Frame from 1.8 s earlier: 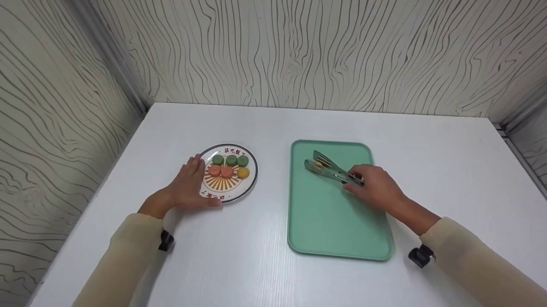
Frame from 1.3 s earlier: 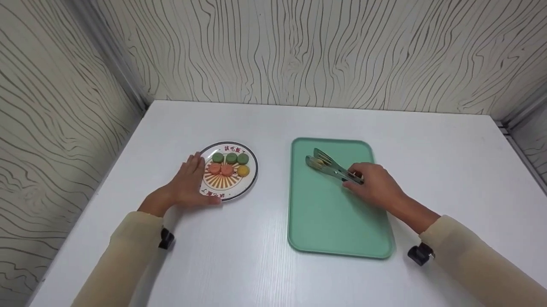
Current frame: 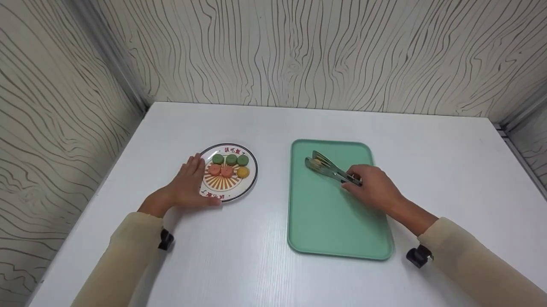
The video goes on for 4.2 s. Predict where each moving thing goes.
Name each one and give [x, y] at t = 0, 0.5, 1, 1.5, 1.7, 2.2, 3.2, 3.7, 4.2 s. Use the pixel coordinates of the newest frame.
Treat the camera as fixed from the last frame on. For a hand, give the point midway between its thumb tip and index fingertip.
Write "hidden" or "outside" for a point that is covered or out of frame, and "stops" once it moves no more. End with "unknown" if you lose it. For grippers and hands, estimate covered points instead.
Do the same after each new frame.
metal tongs: [337, 173] [336, 172] [332, 167] [322, 167] [315, 169] [298, 171] [257, 176] [242, 183] [235, 184]
yellow macaron: [316, 163] [314, 162] [310, 157] [299, 156] [291, 158] [274, 161] [235, 169] [221, 177] [215, 181]
right hand: [350, 190] [348, 189] [345, 185] [335, 185] [328, 186] [312, 189] [276, 194] [259, 199] [252, 197]

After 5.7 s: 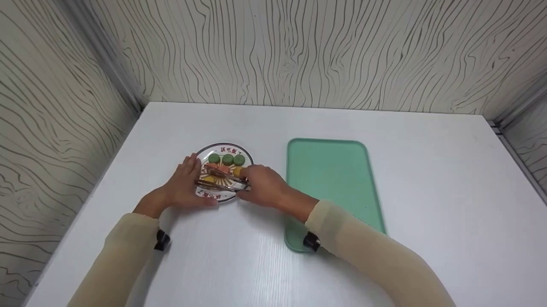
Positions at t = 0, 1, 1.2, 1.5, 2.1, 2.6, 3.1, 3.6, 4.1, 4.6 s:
metal tongs: [228, 182] [265, 173] [279, 169] [302, 169] [351, 169] [382, 171] [412, 178] [433, 180] [445, 181] [448, 196]
right hand: [247, 196] [283, 189] [295, 186] [317, 186] [362, 185] [392, 187] [421, 195] [443, 197] [454, 198] [452, 204]

